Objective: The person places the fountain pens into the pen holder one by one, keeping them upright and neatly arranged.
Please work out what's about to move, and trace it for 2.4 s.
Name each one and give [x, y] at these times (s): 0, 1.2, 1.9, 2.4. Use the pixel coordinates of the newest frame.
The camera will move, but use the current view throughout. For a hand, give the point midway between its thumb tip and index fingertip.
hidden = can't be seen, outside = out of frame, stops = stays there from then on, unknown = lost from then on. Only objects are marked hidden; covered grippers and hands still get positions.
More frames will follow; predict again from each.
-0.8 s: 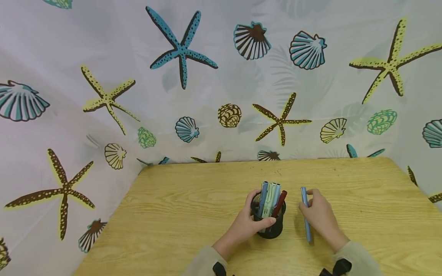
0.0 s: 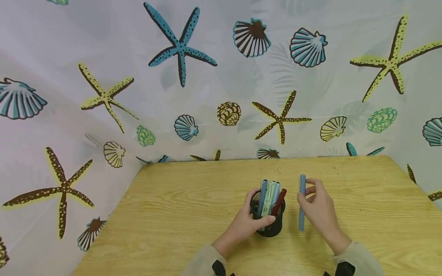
blue fountain pen: [303, 202] [293, 186] [284, 198] [279, 206]
right hand: [282, 181] [278, 172] [270, 181] [269, 184]

